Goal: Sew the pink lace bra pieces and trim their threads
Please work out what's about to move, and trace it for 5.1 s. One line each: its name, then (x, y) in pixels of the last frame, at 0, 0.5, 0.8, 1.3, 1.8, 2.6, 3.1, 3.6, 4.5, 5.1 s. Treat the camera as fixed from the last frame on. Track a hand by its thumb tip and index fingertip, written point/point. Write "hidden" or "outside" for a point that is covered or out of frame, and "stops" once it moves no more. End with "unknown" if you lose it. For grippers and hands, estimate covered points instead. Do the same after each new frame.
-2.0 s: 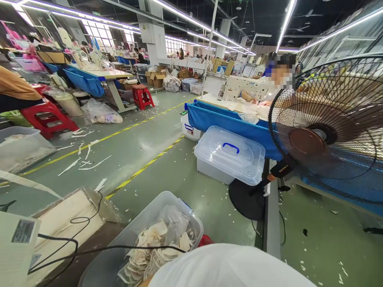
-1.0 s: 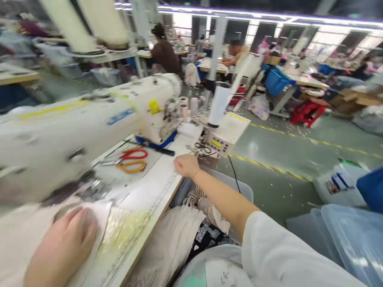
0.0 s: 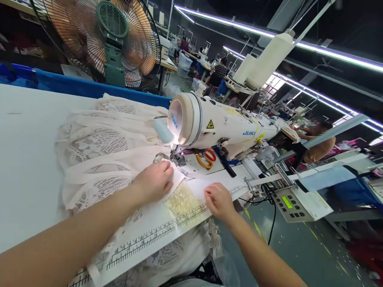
pink lace bra: (108, 171) (110, 170) (109, 171) (108, 169) (106, 169) (104, 167) (98, 162) (105, 168) (105, 120) (105, 120)
pink lace bra: (171, 259) (171, 259) (171, 259) (171, 259) (171, 259) (171, 259) (171, 259) (171, 259) (161, 266) (190, 272)
left hand: (169, 181)/(169, 176) (169, 181)/(171, 173) (171, 180)/(172, 167) (172, 177)/(171, 169) (171, 174)/(170, 164) (158, 180)/(173, 180) (154, 166)/(168, 167) (117, 205)/(110, 209) outside outside/(166, 261)
right hand: (208, 191)/(204, 193) (183, 195)/(178, 184) (183, 194)/(178, 183) (184, 195)/(178, 182) (181, 195)/(178, 181) (181, 195)/(178, 181) (181, 195)/(178, 181) (188, 193)/(181, 186) (194, 233)/(191, 231) (233, 275)/(227, 274)

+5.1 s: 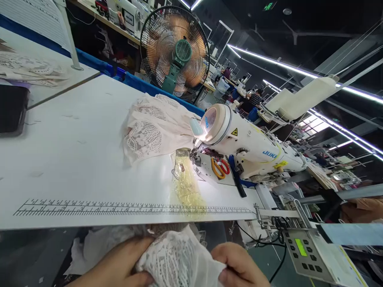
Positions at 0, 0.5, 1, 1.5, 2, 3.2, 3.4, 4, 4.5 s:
pink lace bra: (177, 259) (148, 171) (138, 159) (140, 152) (144, 146) (156, 141) (153, 140) (151, 142) (150, 137)
left hand: (140, 275)/(159, 239) (139, 140)/(144, 140) unknown
right hand: (218, 271)/(212, 270) (194, 178)/(189, 178) (189, 169)/(187, 173) (195, 193)/(190, 186) (195, 189)/(191, 180) (186, 185)/(185, 176) stops

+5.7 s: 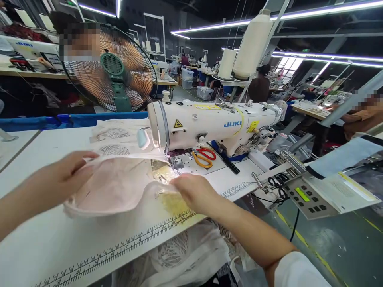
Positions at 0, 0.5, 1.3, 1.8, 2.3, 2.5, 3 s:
pink lace bra: (117, 183) (109, 196) (111, 186) (111, 187) (113, 183) (114, 181) (115, 179)
left hand: (92, 161)/(99, 160) (117, 160)/(119, 163) (159, 182)/(166, 173) (163, 177)/(166, 172) (166, 175)/(166, 172) stops
right hand: (179, 189)/(169, 187) (172, 176)/(168, 178) (159, 199)/(159, 186) (171, 199)/(169, 188) (174, 196)/(170, 192) stops

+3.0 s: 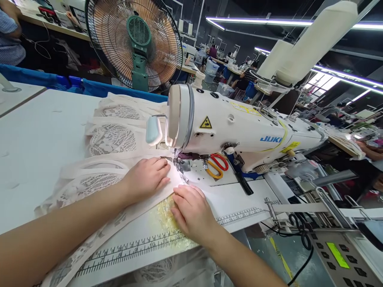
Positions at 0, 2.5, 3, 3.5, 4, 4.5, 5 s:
pink lace bra: (108, 170) (111, 159) (127, 117) stops
pink lace bra: (165, 273) (165, 273) outside outside (66, 222) (104, 177) (91, 176)
left hand: (169, 176)/(169, 170) (77, 226)/(97, 199) outside outside (21, 209)/(61, 182) (84, 189)/(113, 178) (166, 197)/(169, 184)
right hand: (174, 208)/(170, 201) (187, 244)/(183, 231) (194, 254)/(187, 251) outside (174, 200)/(169, 195) (172, 185)/(170, 190) (176, 206)/(171, 199)

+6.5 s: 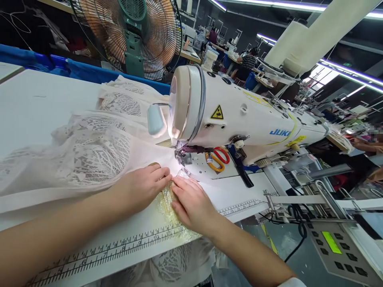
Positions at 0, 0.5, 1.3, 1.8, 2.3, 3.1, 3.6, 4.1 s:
pink lace bra: (96, 158) (97, 155) (96, 152) (100, 142) (96, 147) (94, 219) (108, 191) (106, 182)
left hand: (162, 180)/(168, 180) (150, 175)/(170, 177) (150, 171)/(169, 176) (150, 159)/(165, 164) (66, 175)/(84, 155) (48, 191)/(47, 211) (154, 157)/(157, 156) (162, 151)/(157, 155)
right hand: (174, 202)/(169, 190) (179, 201)/(174, 199) (179, 201)/(174, 200) (180, 201)/(174, 200) (111, 273)/(116, 245) (162, 215)/(178, 222) (163, 187)/(159, 180) (143, 202)/(135, 190)

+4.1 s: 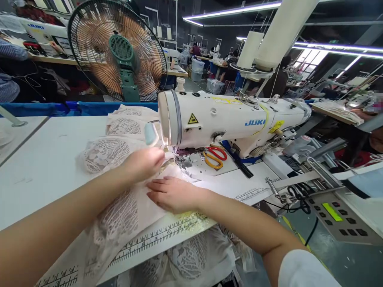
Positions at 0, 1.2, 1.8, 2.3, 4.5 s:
pink lace bra: (123, 191) (122, 182) (120, 177) (121, 169) (112, 167)
left hand: (163, 159)/(161, 163) (172, 176)/(174, 172) (173, 175)/(174, 172) (173, 187)/(175, 189) outside
right hand: (154, 204)/(147, 196) (185, 202)/(179, 194) (182, 203)/(177, 191) (174, 201)/(175, 182) (209, 241)/(208, 239)

